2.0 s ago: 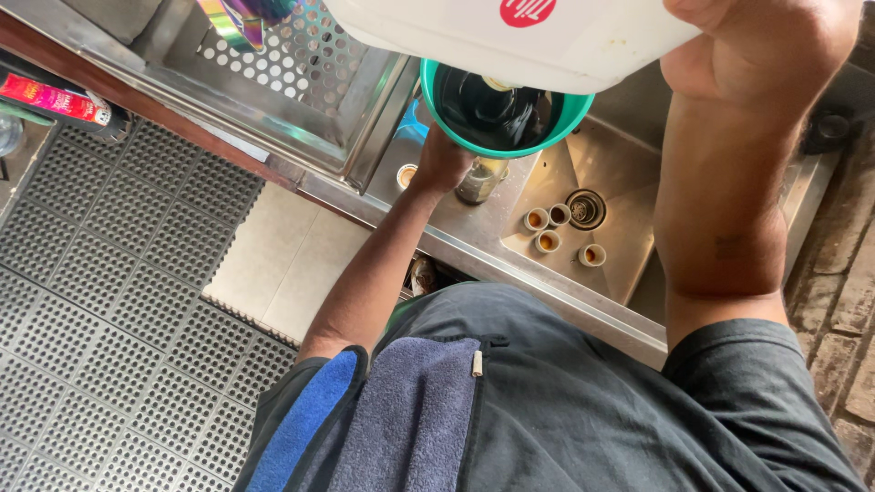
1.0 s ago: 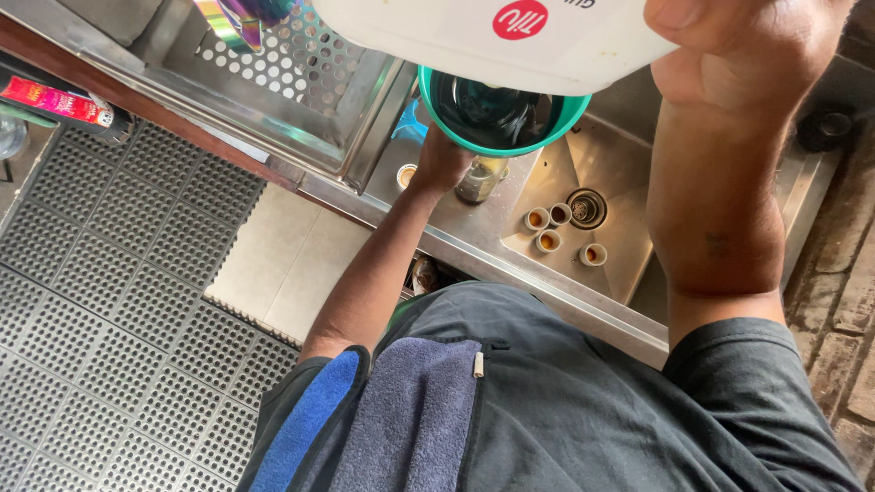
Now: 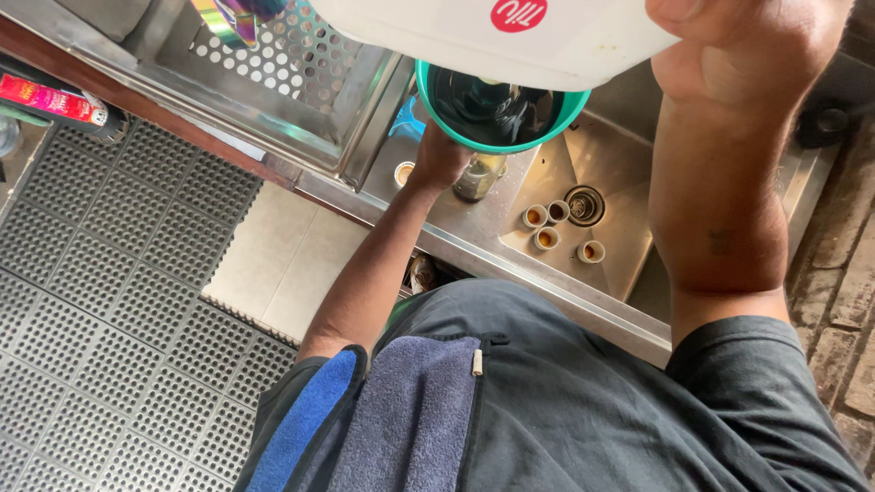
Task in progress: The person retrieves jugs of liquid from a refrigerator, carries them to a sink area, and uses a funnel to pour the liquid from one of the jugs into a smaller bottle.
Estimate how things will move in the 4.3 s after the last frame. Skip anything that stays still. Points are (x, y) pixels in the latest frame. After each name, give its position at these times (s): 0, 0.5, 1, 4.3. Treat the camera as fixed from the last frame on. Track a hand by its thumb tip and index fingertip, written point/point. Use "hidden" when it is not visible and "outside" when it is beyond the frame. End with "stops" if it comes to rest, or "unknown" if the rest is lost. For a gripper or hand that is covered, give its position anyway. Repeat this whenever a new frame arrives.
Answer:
right hand: outside outside outside/(705, 1) outside

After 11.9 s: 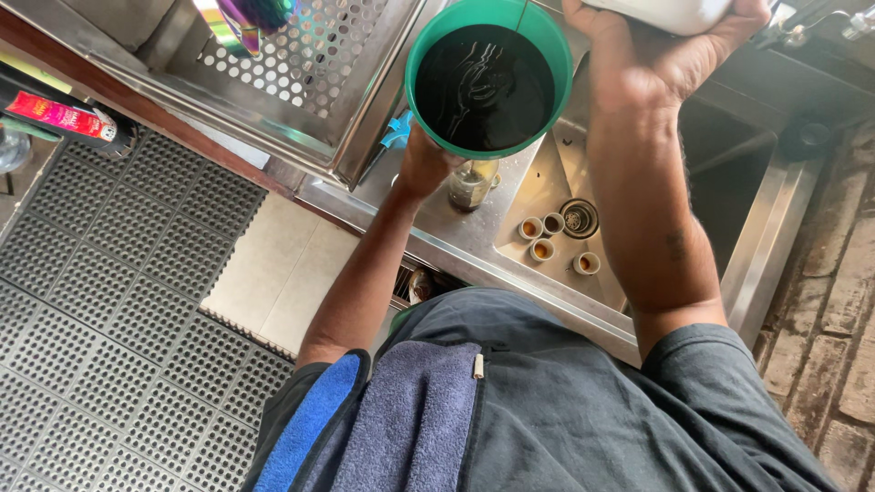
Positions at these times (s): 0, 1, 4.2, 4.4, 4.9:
white plastic syrup jug: (663, 12) hidden hidden (683, 62) (570, 80)
left hand: (484, 147)/(473, 111) (474, 144)/(473, 126) (430, 194)/(417, 170) (429, 198)/(416, 174) (432, 211)/(419, 184)

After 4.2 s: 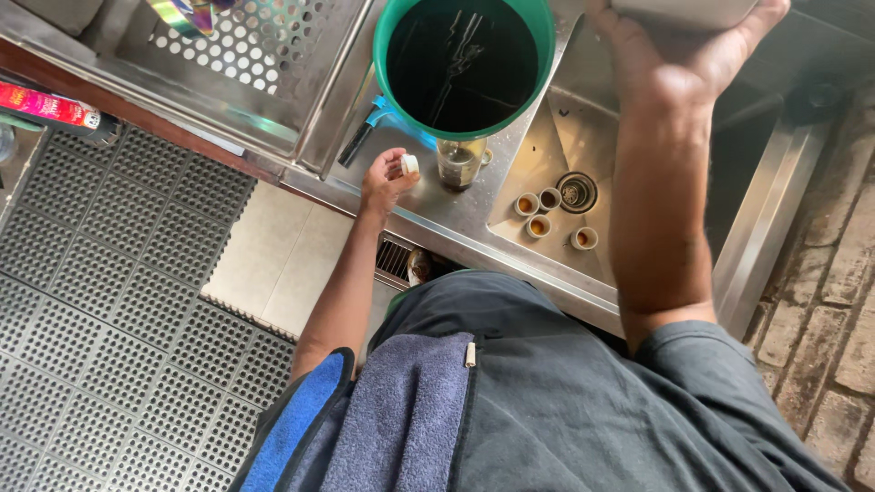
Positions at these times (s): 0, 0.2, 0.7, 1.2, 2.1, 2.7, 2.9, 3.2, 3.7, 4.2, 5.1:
white plastic syrup jug: hidden (679, 25) (562, 47) (547, 51) (566, 60) stops
white jug cap: (409, 165) (409, 169) (410, 182) (415, 194) (531, 188) (543, 174) (552, 168) (590, 186) (580, 181) (587, 169) (579, 169)
left hand: (417, 176)/(403, 150) (417, 180)/(403, 155) (420, 194)/(406, 165) (429, 202)/(420, 169) (537, 218)/(539, 162) (548, 195)/(551, 143) (560, 193)/(567, 136) (583, 200)/(599, 160) (584, 200)/(600, 160) (577, 151)/(598, 127) (575, 140)/(616, 138)

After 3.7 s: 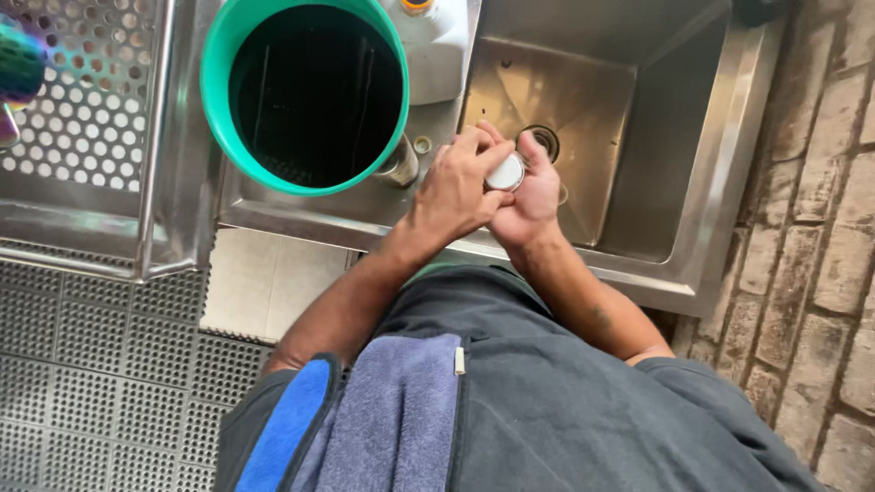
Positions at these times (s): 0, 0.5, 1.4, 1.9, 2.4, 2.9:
white jug cap: (505, 171) (504, 163) (501, 157) (516, 167) (526, 175) (513, 182)
left hand: (514, 189)/(520, 144) (484, 149)/(502, 116) (500, 115)/(542, 103) (506, 129)/(546, 114) (501, 185)/(503, 155) (514, 190)/(516, 145)
right hand: (529, 131)/(487, 120) (536, 155)/(511, 124) (506, 170)/(512, 127) (526, 178)/(530, 148) (549, 164)/(527, 164) (544, 171)/(511, 168)

